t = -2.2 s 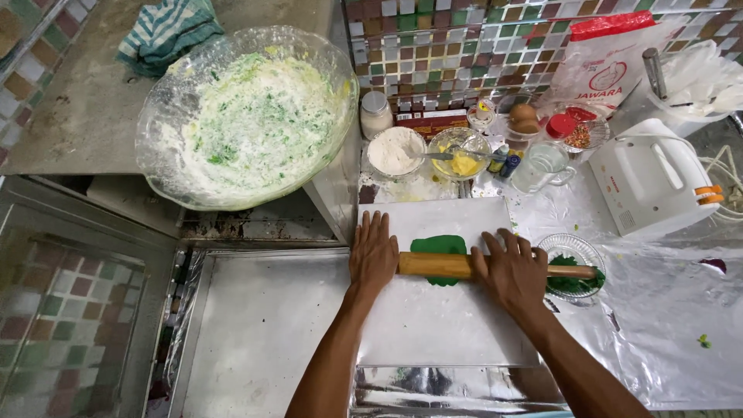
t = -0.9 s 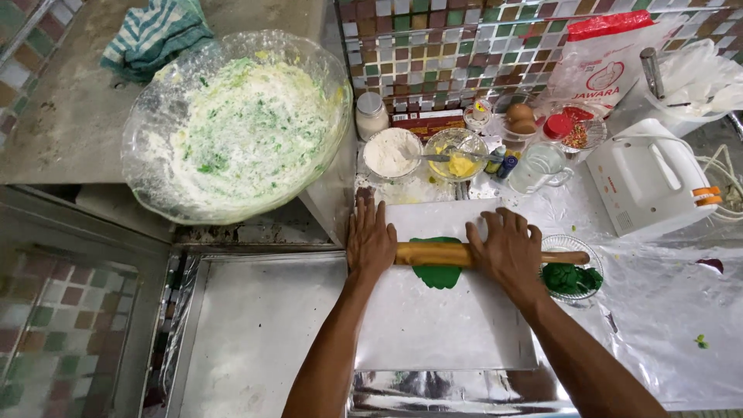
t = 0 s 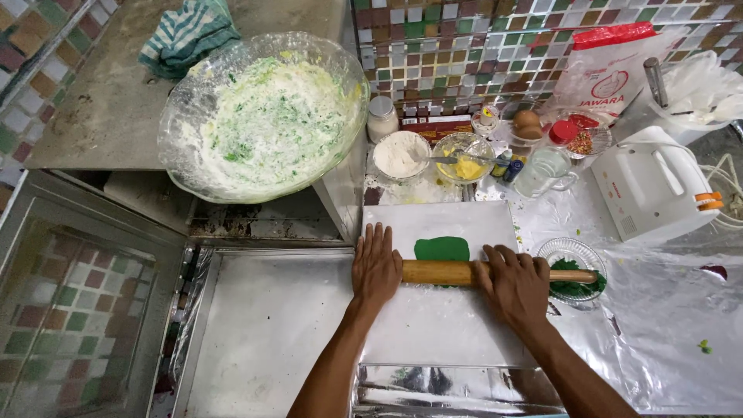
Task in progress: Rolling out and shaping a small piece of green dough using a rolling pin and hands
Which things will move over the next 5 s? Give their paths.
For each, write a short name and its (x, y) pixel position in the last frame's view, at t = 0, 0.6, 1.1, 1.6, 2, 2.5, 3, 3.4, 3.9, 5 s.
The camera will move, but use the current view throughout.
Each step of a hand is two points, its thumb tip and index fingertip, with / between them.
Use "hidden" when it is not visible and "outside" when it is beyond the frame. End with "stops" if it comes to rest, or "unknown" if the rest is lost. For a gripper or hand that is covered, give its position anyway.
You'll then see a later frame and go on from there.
wooden rolling pin: (471, 273) (470, 247) (470, 235) (471, 247) (471, 275) (470, 276) (464, 246) (460, 235) (473, 272) (466, 230)
left hand: (396, 251)/(389, 228) (391, 219)/(387, 198) (393, 200)/(390, 185) (392, 217)/(391, 199) (395, 250)/(390, 230) (395, 251)/(388, 234) (390, 229)/(385, 213) (388, 228)/(384, 210) (396, 249)/(394, 229) (393, 217)/(389, 197)
right hand: (477, 263)/(486, 246) (472, 210)/(485, 206) (477, 188)/(486, 188) (475, 213)/(485, 210) (482, 270)/(486, 248) (477, 274)/(485, 249) (466, 214)/(473, 204) (459, 193)/(471, 194) (482, 271)/(498, 241) (464, 189)/(478, 193)

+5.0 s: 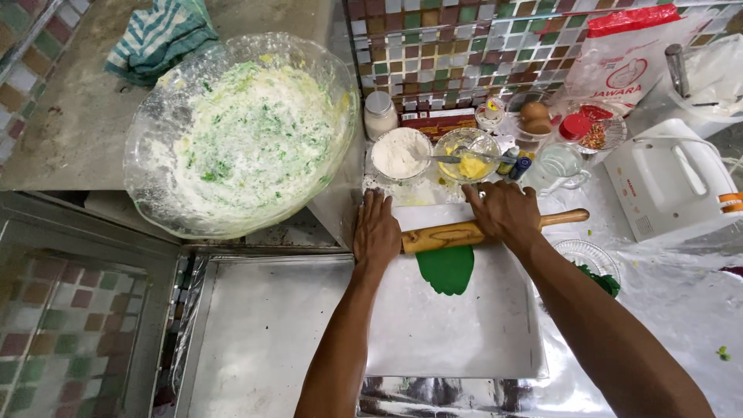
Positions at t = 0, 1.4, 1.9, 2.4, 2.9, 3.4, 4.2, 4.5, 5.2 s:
wooden rolling pin: (470, 232) (475, 253) (473, 253) (475, 265) (483, 287) (480, 260) (479, 245) (479, 267) (479, 278)
left hand: (393, 219)/(389, 199) (392, 226)/(389, 202) (394, 207)/(395, 188) (395, 257)/(388, 234) (402, 284)/(391, 257) (404, 232)/(394, 209) (406, 212)/(394, 194) (402, 250)/(393, 227) (414, 309)/(397, 282)
right hand: (468, 190)/(483, 192) (474, 229)/(490, 213) (473, 226)/(491, 213) (480, 257)/(486, 234) (496, 295)/(500, 268) (486, 240)/(490, 227) (477, 210)/(494, 207) (484, 256)/(495, 229) (485, 272)/(489, 242)

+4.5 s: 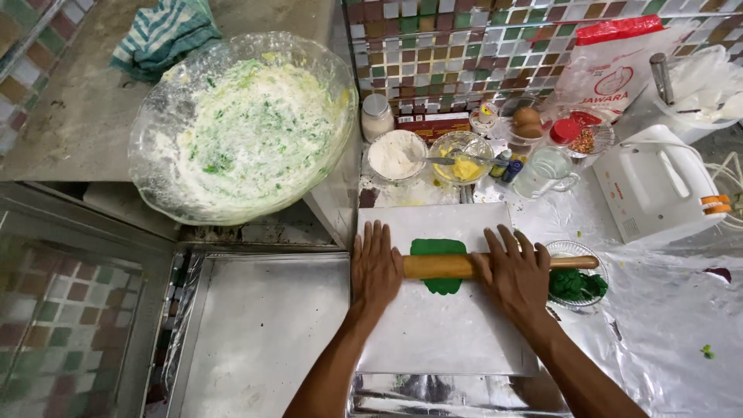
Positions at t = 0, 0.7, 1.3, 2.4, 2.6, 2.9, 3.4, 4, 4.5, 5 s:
wooden rolling pin: (471, 266) (471, 276) (471, 250) (475, 244) (478, 257) (484, 275) (478, 248) (473, 227) (477, 252) (483, 288)
left hand: (396, 249)/(388, 226) (408, 306)/(392, 280) (391, 228)/(383, 205) (398, 228)/(387, 203) (402, 253)/(388, 229) (408, 277)/(392, 252) (399, 242)/(387, 215) (391, 210)/(381, 189) (401, 233)/(394, 205) (400, 273)/(393, 244)
right hand: (477, 255)/(488, 229) (478, 271)/(481, 242) (462, 224)/(473, 210) (464, 217)/(479, 206) (473, 248)/(481, 225) (481, 276)/(489, 244) (461, 220)/(474, 207) (459, 176)/(474, 201) (463, 229)/(481, 209) (471, 311)/(485, 274)

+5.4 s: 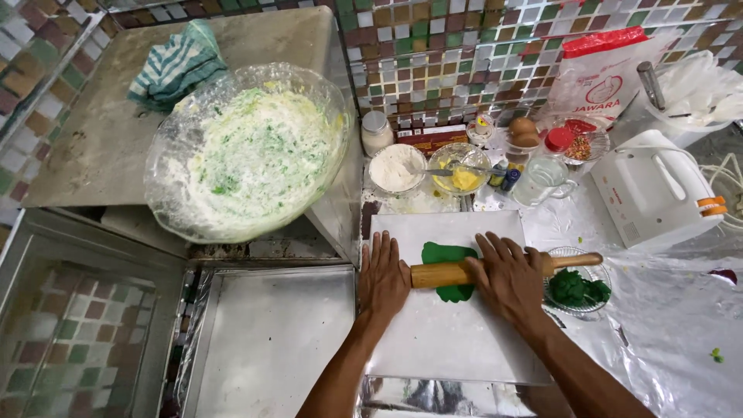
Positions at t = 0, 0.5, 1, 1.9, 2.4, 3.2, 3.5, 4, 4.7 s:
wooden rolling pin: (479, 271) (469, 241) (484, 273) (478, 253) (469, 237) (486, 298) (485, 285) (481, 249) (482, 258)
left hand: (403, 262)/(395, 240) (397, 250)/(388, 229) (409, 271)/(401, 247) (404, 254)/(397, 236) (399, 250)/(390, 229) (406, 275)/(400, 249) (407, 259)/(400, 235) (407, 222)/(398, 202) (406, 235)/(399, 213)
right hand: (467, 260)/(477, 234) (447, 205)/(462, 204) (476, 271)/(488, 239) (460, 231)/(479, 208) (443, 205)/(456, 205) (469, 329)/(491, 284) (469, 295)/(489, 257) (458, 218)/(473, 205) (464, 239)/(478, 221)

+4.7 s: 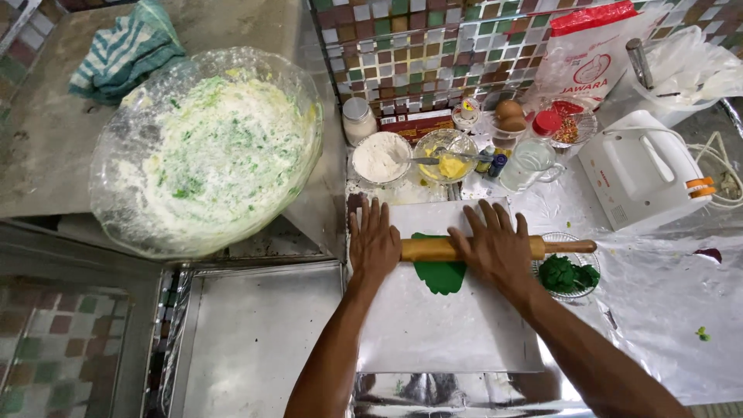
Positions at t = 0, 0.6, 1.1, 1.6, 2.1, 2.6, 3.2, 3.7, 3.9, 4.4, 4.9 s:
wooden rolling pin: (471, 248) (478, 292) (472, 256) (468, 234) (468, 225) (467, 229) (473, 274) (471, 272) (485, 254) (468, 203) (453, 196)
left hand: (393, 228)/(385, 205) (395, 281)/(383, 253) (394, 241)/(380, 217) (389, 218)/(376, 196) (388, 206)/(376, 188) (388, 209)/(378, 192) (391, 258)/(383, 236) (387, 256)/(363, 231) (388, 257)/(354, 234) (401, 269)/(381, 250) (401, 270)/(381, 249)
right hand: (453, 230)/(467, 210) (466, 319)/(475, 280) (454, 240)/(464, 219) (449, 199)/(462, 191) (447, 184)/(462, 192) (449, 190)/(464, 197) (458, 284)/(471, 249) (472, 282)/(465, 254) (486, 265)/(479, 236) (466, 215)/(459, 187) (450, 206)/(445, 184)

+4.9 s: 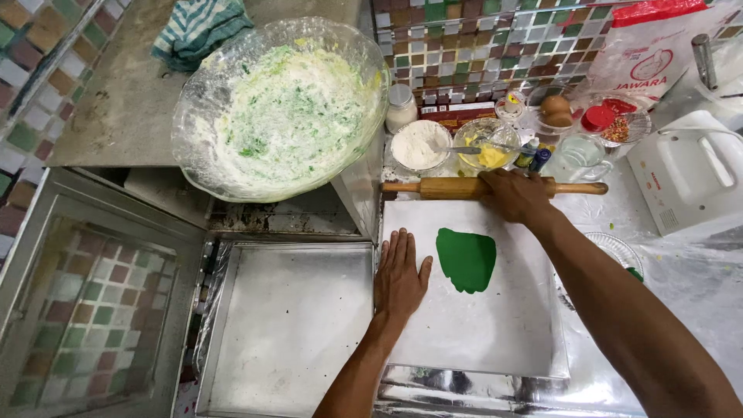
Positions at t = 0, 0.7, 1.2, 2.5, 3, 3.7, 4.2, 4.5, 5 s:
left hand: (431, 257)/(411, 236) (449, 271)/(416, 235) (449, 269)/(416, 233) (437, 258)/(415, 236) (475, 284)/(446, 242) (452, 252)/(451, 251) (445, 243)/(446, 238) (442, 241)/(444, 237) (461, 265)/(458, 238)
right hand: (485, 199)/(480, 177) (479, 196)/(478, 180) (475, 240)/(481, 226) (481, 236)/(480, 235) (459, 236)/(464, 224) (472, 248)/(472, 246) (481, 245)/(484, 243) (481, 245)/(486, 241) (464, 257)/(465, 232)

